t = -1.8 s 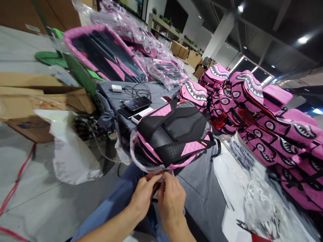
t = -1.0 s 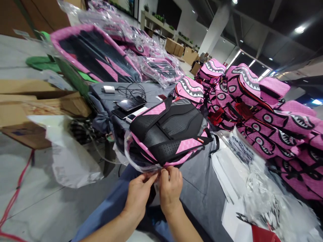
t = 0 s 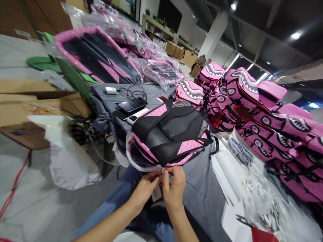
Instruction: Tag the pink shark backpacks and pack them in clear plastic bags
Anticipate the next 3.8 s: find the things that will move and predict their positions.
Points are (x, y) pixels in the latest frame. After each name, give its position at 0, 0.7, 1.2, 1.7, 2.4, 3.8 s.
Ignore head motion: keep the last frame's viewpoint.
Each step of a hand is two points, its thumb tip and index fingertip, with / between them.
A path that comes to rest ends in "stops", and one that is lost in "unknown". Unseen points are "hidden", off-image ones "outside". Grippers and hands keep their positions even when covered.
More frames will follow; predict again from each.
white wrapping paper: (159, 172) hidden hidden (163, 196) stops
right hand: (168, 170)/(165, 174) (224, 216)/(221, 212) outside outside (163, 176)/(165, 178) (170, 170)/(167, 178)

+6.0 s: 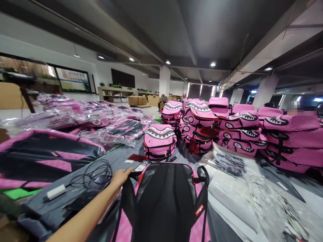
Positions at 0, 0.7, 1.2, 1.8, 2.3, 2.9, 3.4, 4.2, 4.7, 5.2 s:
pink shark backpack: hidden (170, 184) (160, 184) (171, 196) (170, 199) (163, 199) (161, 200) (167, 187) (164, 198) (162, 225)

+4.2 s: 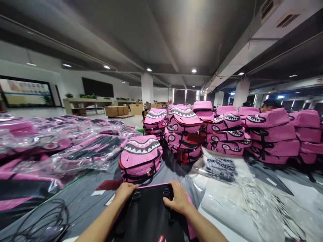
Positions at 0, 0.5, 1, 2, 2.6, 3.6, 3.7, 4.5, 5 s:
pink shark backpack: (151, 216) (147, 236) outside outside outside outside outside (149, 235) (143, 235)
left hand: (140, 182)/(134, 190) (138, 199)/(139, 194) (135, 230)/(141, 217) (144, 220)/(148, 208) (147, 206)/(151, 205) (171, 219)/(167, 200) (170, 221)/(167, 201) (173, 221)/(170, 200) (161, 211)/(161, 200)
right hand: (165, 199)/(167, 186) (162, 205)/(161, 193) (170, 221)/(163, 214) (169, 211)/(164, 204) (168, 207)/(165, 202) (168, 188)/(165, 182) (174, 190)/(169, 180) (150, 195)/(142, 187) (139, 196)/(136, 191)

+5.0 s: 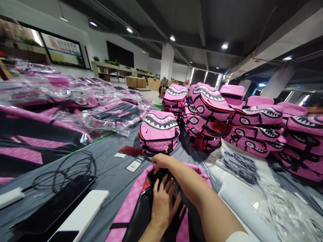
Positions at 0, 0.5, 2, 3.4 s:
pink shark backpack: (159, 208) (160, 213) (166, 230) (175, 230)
left hand: (179, 193)/(178, 181) (185, 196)/(180, 184) outside outside/(186, 226)
right hand: (156, 171)/(154, 165) (154, 174)/(151, 170) (177, 201)/(174, 191) (193, 199)/(194, 185)

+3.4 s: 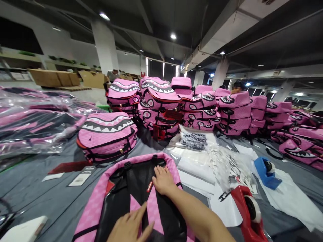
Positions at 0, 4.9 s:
pink shark backpack: (139, 205) (124, 229)

